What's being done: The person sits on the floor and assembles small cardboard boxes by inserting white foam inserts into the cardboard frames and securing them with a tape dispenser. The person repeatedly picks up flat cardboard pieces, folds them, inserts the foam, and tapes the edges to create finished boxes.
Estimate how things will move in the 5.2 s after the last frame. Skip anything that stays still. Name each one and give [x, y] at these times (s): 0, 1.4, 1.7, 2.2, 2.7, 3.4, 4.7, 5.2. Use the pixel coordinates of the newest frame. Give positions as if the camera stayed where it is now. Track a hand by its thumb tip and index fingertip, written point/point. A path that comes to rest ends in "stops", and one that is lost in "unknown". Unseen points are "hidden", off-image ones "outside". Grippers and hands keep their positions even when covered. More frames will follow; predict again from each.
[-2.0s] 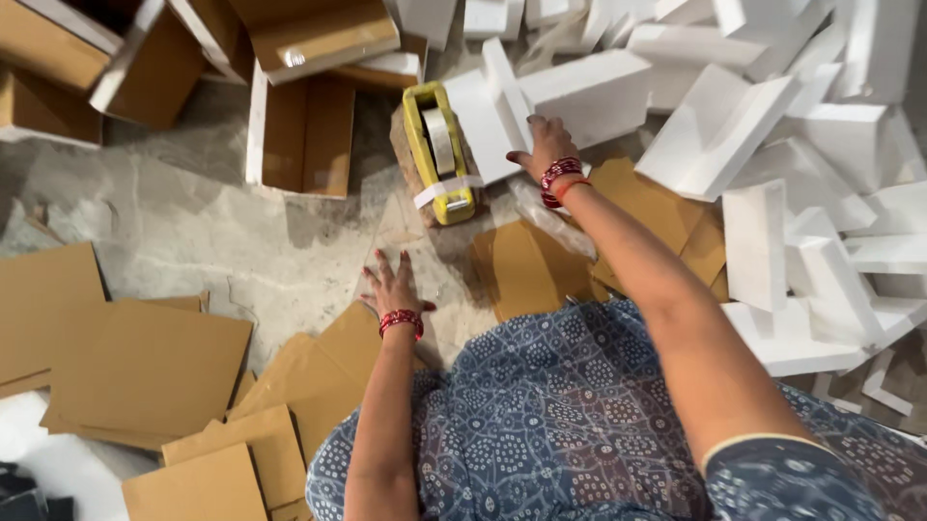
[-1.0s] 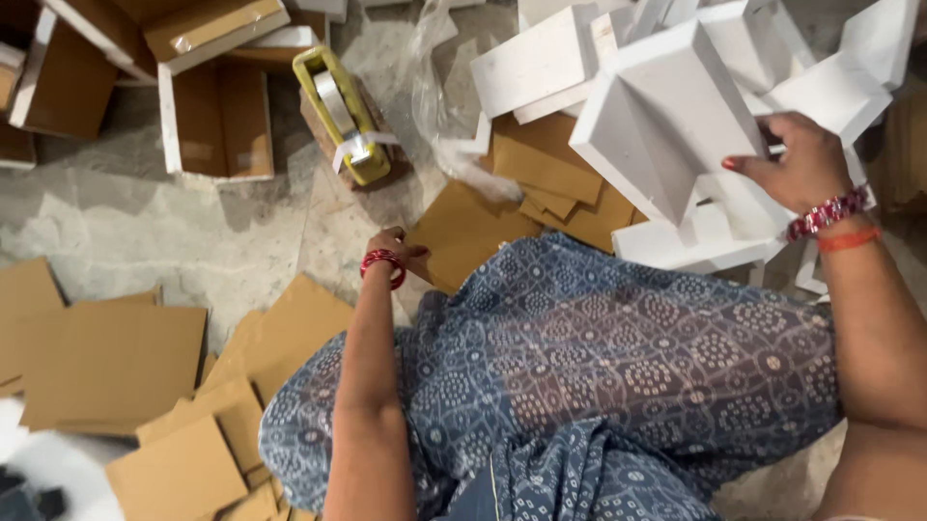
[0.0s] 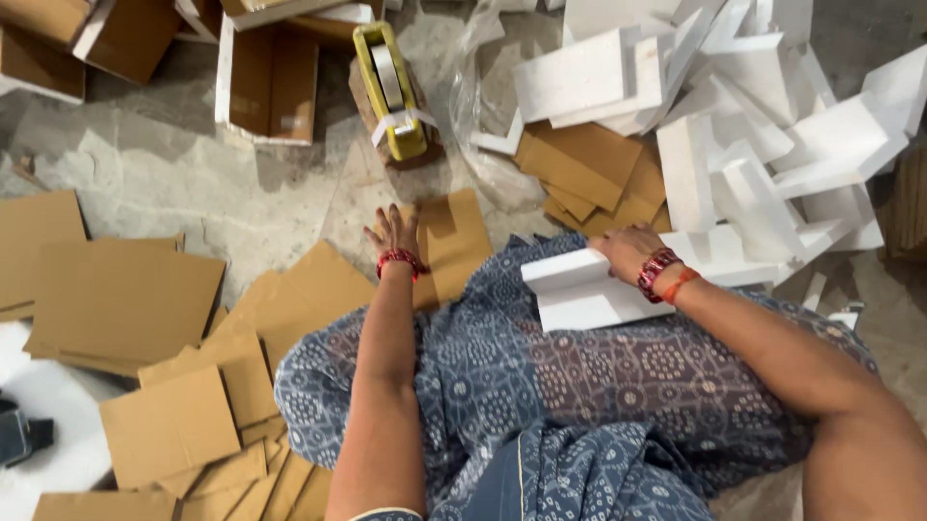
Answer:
white foam insert: [591, 287] [443, 242] [457, 221] [452, 216] [438, 203] [439, 207] [422, 195] [420, 194]
brown cardboard sheet: [579, 164] [579, 164] [592, 138] [610, 143] [434, 225] [452, 203] [427, 199] [428, 193]
left hand: [426, 274]/[414, 207] [424, 238]/[425, 211] [421, 225]/[421, 200] [418, 225]/[415, 201] [430, 214]/[423, 195] [419, 214]/[420, 191] [431, 201]/[434, 179] [426, 200]/[432, 175]
right hand: [612, 269]/[600, 246] [450, 213]/[439, 191] [590, 181]/[612, 129] [620, 184]/[635, 160] [450, 209]/[449, 210] [458, 189]/[452, 186] [422, 109]/[436, 119] [464, 206]/[467, 202]

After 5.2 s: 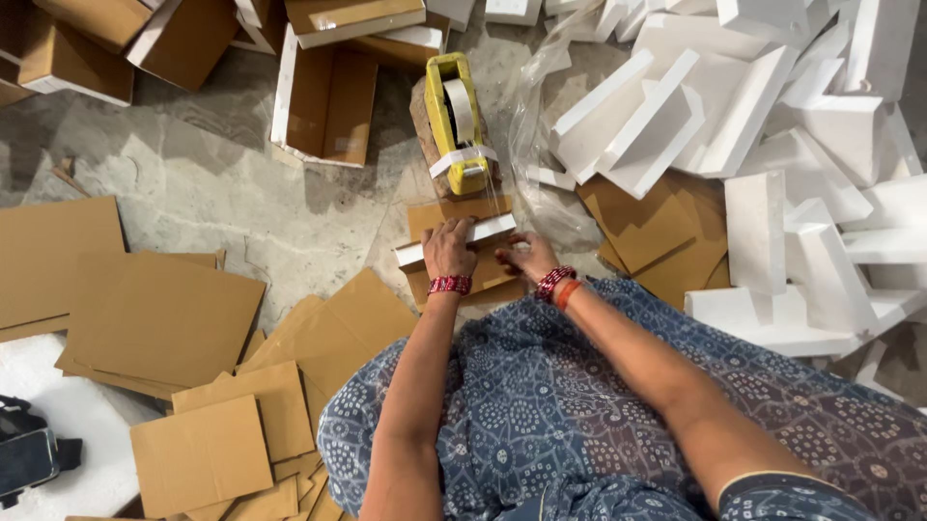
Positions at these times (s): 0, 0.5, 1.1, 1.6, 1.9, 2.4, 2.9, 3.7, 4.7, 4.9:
white foam insert: [458, 240] [459, 245] [461, 231] [462, 224] [501, 233] [533, 224] [531, 220] [535, 217] [444, 241] [440, 236]
brown cardboard sheet: [475, 269] [481, 270] [482, 254] [468, 258] [505, 266] [537, 254] [547, 247] [522, 247] hidden hidden
left hand: [464, 247]/[473, 223] [462, 252]/[471, 227] [473, 241]/[474, 226] [429, 241]/[428, 225] [474, 248]/[461, 225] [489, 241]/[482, 220] [497, 244]/[486, 220] [499, 239]/[473, 213] [465, 233]/[467, 217] [462, 242]/[472, 223]
right hand: [502, 251]/[505, 246] [502, 195]/[497, 193] [483, 225]/[486, 223] [508, 220]/[496, 209] [473, 162]/[482, 161] [502, 259]/[500, 258] [497, 253]/[500, 249] [493, 221]/[503, 213] [512, 244]/[518, 245] [467, 158]/[477, 158]

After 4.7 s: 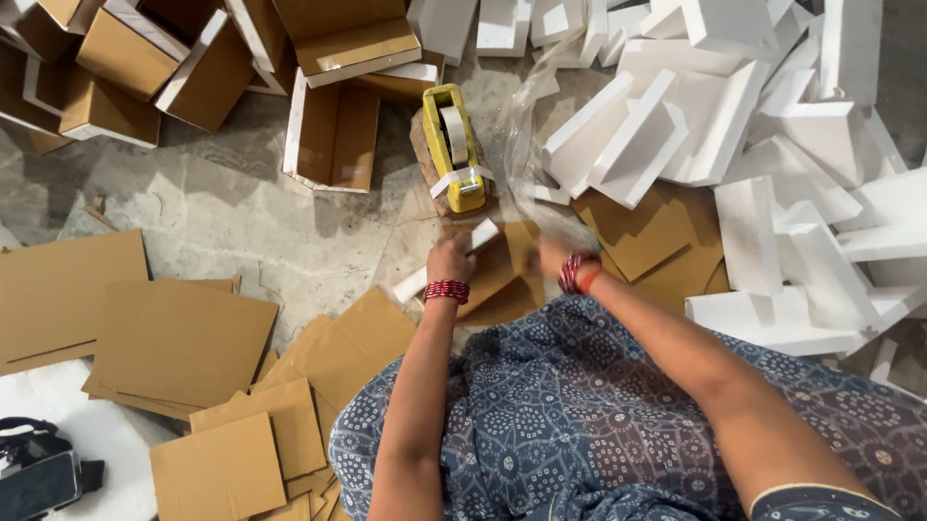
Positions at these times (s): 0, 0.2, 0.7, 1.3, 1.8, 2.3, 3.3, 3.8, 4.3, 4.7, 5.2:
white foam insert: [449, 259] [445, 254] [453, 255] [453, 258] [461, 259] [468, 256] [494, 240] [504, 224] [524, 226] [527, 227] [538, 239]
brown cardboard sheet: [485, 278] [468, 280] [469, 283] [476, 280] [485, 280] [491, 281] [496, 274] [508, 257] [530, 259] [536, 258] [530, 276]
left hand: [470, 249]/[471, 234] [467, 258]/[476, 239] [477, 256]/[482, 236] [478, 257]/[484, 235] [483, 259]/[486, 236] [488, 259]/[487, 243] [452, 259]/[448, 236] [474, 250]/[466, 225] [484, 249]/[482, 225] [496, 252]/[486, 231] [503, 255]/[494, 240]
right hand: [517, 258]/[523, 260] [469, 177]/[478, 176] [503, 273]/[501, 272] [505, 213]/[504, 213] [483, 209]/[479, 209] [499, 246]/[498, 242] [509, 249]/[534, 198] [455, 170]/[463, 168] [496, 260]/[495, 267] [508, 266]/[508, 268] [486, 228]/[494, 223]

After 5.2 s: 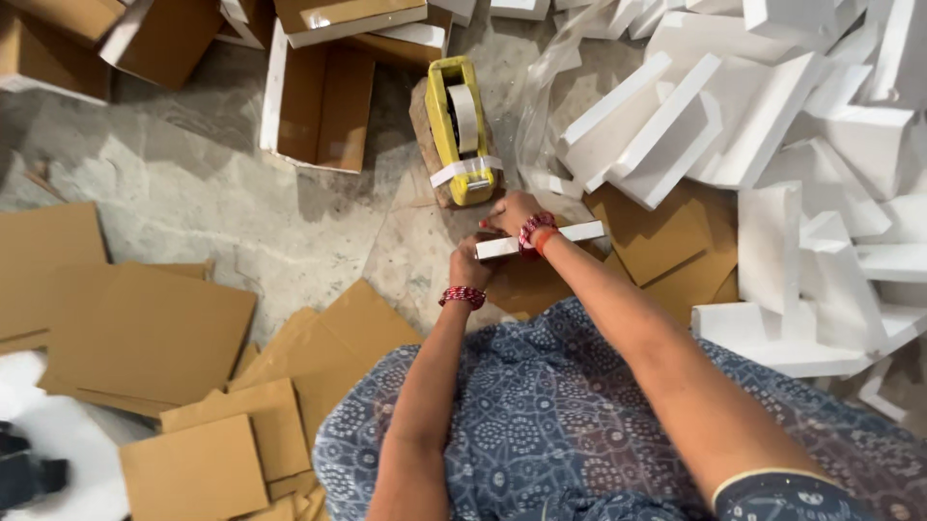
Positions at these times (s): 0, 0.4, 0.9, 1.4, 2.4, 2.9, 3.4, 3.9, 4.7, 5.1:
white foam insert: [539, 240] [541, 241] [543, 266] hidden hidden hidden hidden hidden hidden hidden
white foam insert: [666, 133] [666, 133] [666, 133] [666, 133] [544, 248] [509, 324] [487, 304] [499, 247] [493, 246] [491, 245]
brown cardboard sheet: [529, 278] [529, 279] [532, 301] hidden hidden hidden hidden hidden hidden hidden
brown cardboard sheet: [515, 291] [515, 291] [515, 291] [515, 291] [469, 296] [474, 281] [490, 251] [486, 211] [481, 209] hidden
brown cardboard sheet: [649, 232] [649, 232] [649, 232] [649, 232] [649, 232] [649, 232] [649, 232] [649, 232] [642, 212] [622, 216]
left hand: [501, 254]/[494, 238] [495, 251]/[492, 228] [480, 266]/[478, 255] [452, 258]/[428, 224] [423, 298]/[414, 299] [456, 303]/[436, 247] [465, 252]/[463, 243] [459, 252]/[458, 222] stops
right hand: [485, 222]/[494, 218] [506, 227]/[510, 225] [531, 264]/[531, 256] [628, 95]/[619, 72] [579, 233]/[576, 208] [525, 318]/[510, 312] [507, 267]/[482, 244] [556, 211]/[567, 177] [606, 269]/[629, 212] [601, 251]/[627, 198]

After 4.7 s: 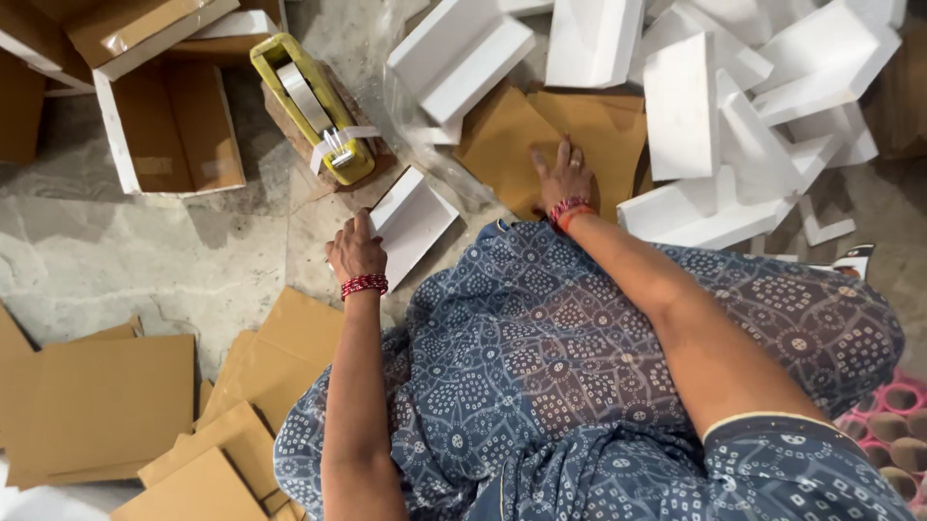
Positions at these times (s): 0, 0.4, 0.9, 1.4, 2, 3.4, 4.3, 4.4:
white foam insert: [406, 226] [405, 225] [408, 227] [406, 229] [380, 218] [375, 222] [358, 219] [358, 217]
brown cardboard sheet: [519, 149] [509, 156] [507, 173] [502, 150] [400, 252] [394, 246] [364, 249] [366, 245]
left hand: [377, 240]/[366, 213] [375, 241]/[365, 211] [379, 242]/[369, 215] [378, 244]/[370, 218] [377, 237]/[366, 222] [362, 238]/[362, 218] [381, 218]/[372, 198] [380, 218]/[372, 198]
right hand: [532, 208]/[534, 145] [524, 192]/[531, 132] [522, 206]/[512, 155] [553, 148]/[552, 153] [404, 216]/[397, 213] [420, 212]/[400, 194] [413, 203]/[417, 204] [421, 217]/[424, 218]

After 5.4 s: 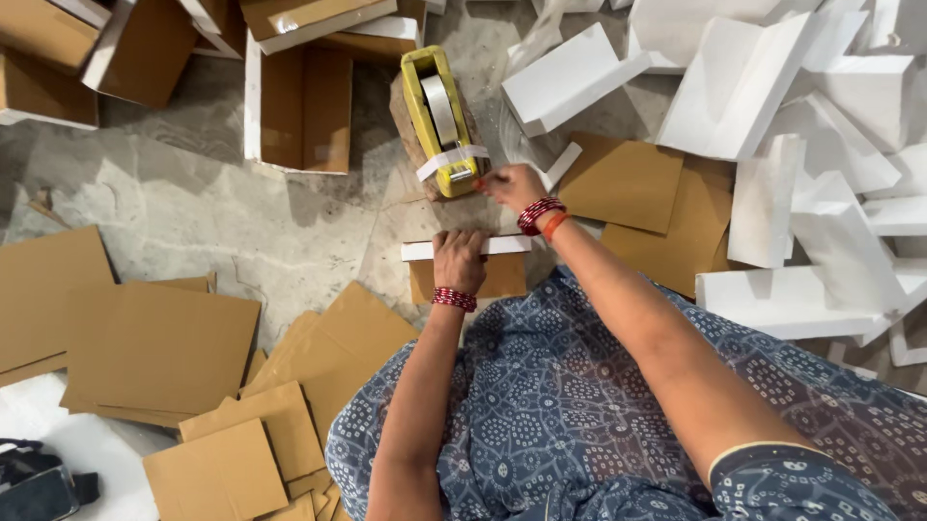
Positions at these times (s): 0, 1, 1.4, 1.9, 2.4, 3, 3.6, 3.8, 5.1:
white foam insert: [466, 247] [465, 245] [465, 243] [468, 244] [468, 244] [464, 250] [464, 238] [457, 235] [516, 208]
brown cardboard sheet: [472, 278] [475, 275] [475, 273] [477, 274] [476, 276] [473, 279] [474, 269] [469, 266] [530, 237]
left hand: [481, 249]/[485, 234] [480, 249]/[487, 232] [483, 250]/[489, 231] [483, 250]/[490, 231] [485, 249]/[492, 232] [479, 253]/[483, 235] [475, 243]/[476, 226] [436, 249]/[436, 232] [479, 239]/[474, 210]
right hand: [481, 181]/[482, 184] [506, 226]/[517, 223] [508, 198]/[502, 202] [505, 205]/[500, 204] [497, 208]/[506, 206] [520, 239]/[524, 228] [496, 230]/[493, 226] [497, 225]/[491, 219] [491, 238]/[486, 240]

